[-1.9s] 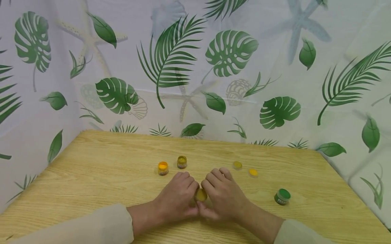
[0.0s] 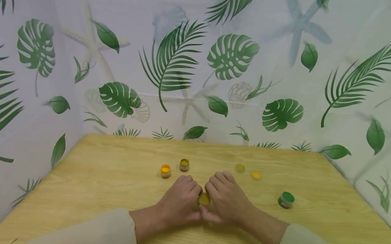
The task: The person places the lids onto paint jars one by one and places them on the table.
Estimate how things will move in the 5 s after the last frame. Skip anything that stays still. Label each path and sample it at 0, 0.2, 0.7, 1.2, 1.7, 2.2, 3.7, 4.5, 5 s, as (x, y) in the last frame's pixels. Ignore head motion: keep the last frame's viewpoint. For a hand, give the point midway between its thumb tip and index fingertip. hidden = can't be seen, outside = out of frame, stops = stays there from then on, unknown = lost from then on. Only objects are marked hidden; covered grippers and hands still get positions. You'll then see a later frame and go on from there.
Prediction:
left hand: (207, 197) (208, 198) (208, 196) (208, 197) (208, 203) (209, 202) (184, 191) (170, 172) (174, 170)
right hand: (210, 192) (211, 193) (210, 192) (210, 192) (213, 196) (209, 194) (237, 192) (262, 182) (264, 176)

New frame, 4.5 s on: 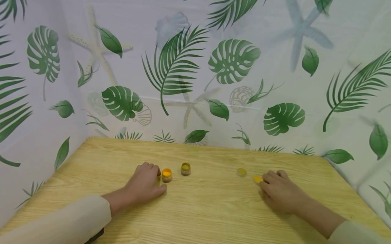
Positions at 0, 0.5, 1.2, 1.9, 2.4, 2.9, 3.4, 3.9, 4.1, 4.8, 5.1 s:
orange paint jar: (167, 176) (167, 176) (171, 178) (171, 179) (185, 182) (206, 197) (206, 198) (209, 197) (210, 198) (213, 202) (210, 197)
orange-yellow lid: (258, 180) (258, 180) (254, 180) (234, 186) (229, 194) (227, 195) (215, 193) (210, 195) (210, 196) (214, 200) (210, 195)
left hand: (171, 176) (175, 174) (178, 176) (179, 177) (191, 181) (210, 191) (210, 194) (211, 195) (213, 195) (215, 198) (214, 193)
right hand: (264, 187) (265, 180) (257, 177) (238, 182) (234, 188) (231, 189) (220, 188) (214, 190) (214, 190) (216, 194) (215, 191)

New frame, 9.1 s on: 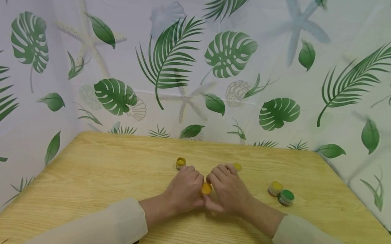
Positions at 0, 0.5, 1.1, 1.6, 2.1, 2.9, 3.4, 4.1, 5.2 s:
left hand: (208, 186) (209, 187) (208, 187) (209, 187) (211, 189) (209, 186) (208, 187) (211, 194) (206, 193)
right hand: (212, 183) (212, 181) (212, 183) (214, 184) (214, 186) (212, 183) (213, 184) (214, 187) (226, 182)

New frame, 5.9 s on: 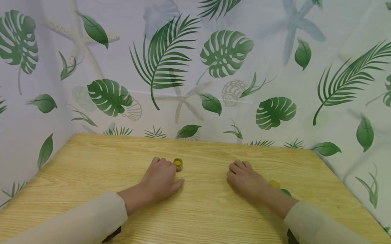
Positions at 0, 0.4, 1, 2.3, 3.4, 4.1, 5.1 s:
olive-yellow paint jar: (178, 164) (178, 164) (178, 164) (181, 169) (196, 186) (198, 188) (204, 190)
olive-yellow lid: hidden hidden (234, 166) (211, 180) (210, 182) (205, 185) (205, 187)
left hand: (185, 173) (183, 167) (184, 164) (187, 169) (199, 184) (202, 186) (208, 186)
right hand: (236, 175) (238, 167) (238, 162) (216, 178) (216, 178) (211, 180) (210, 183)

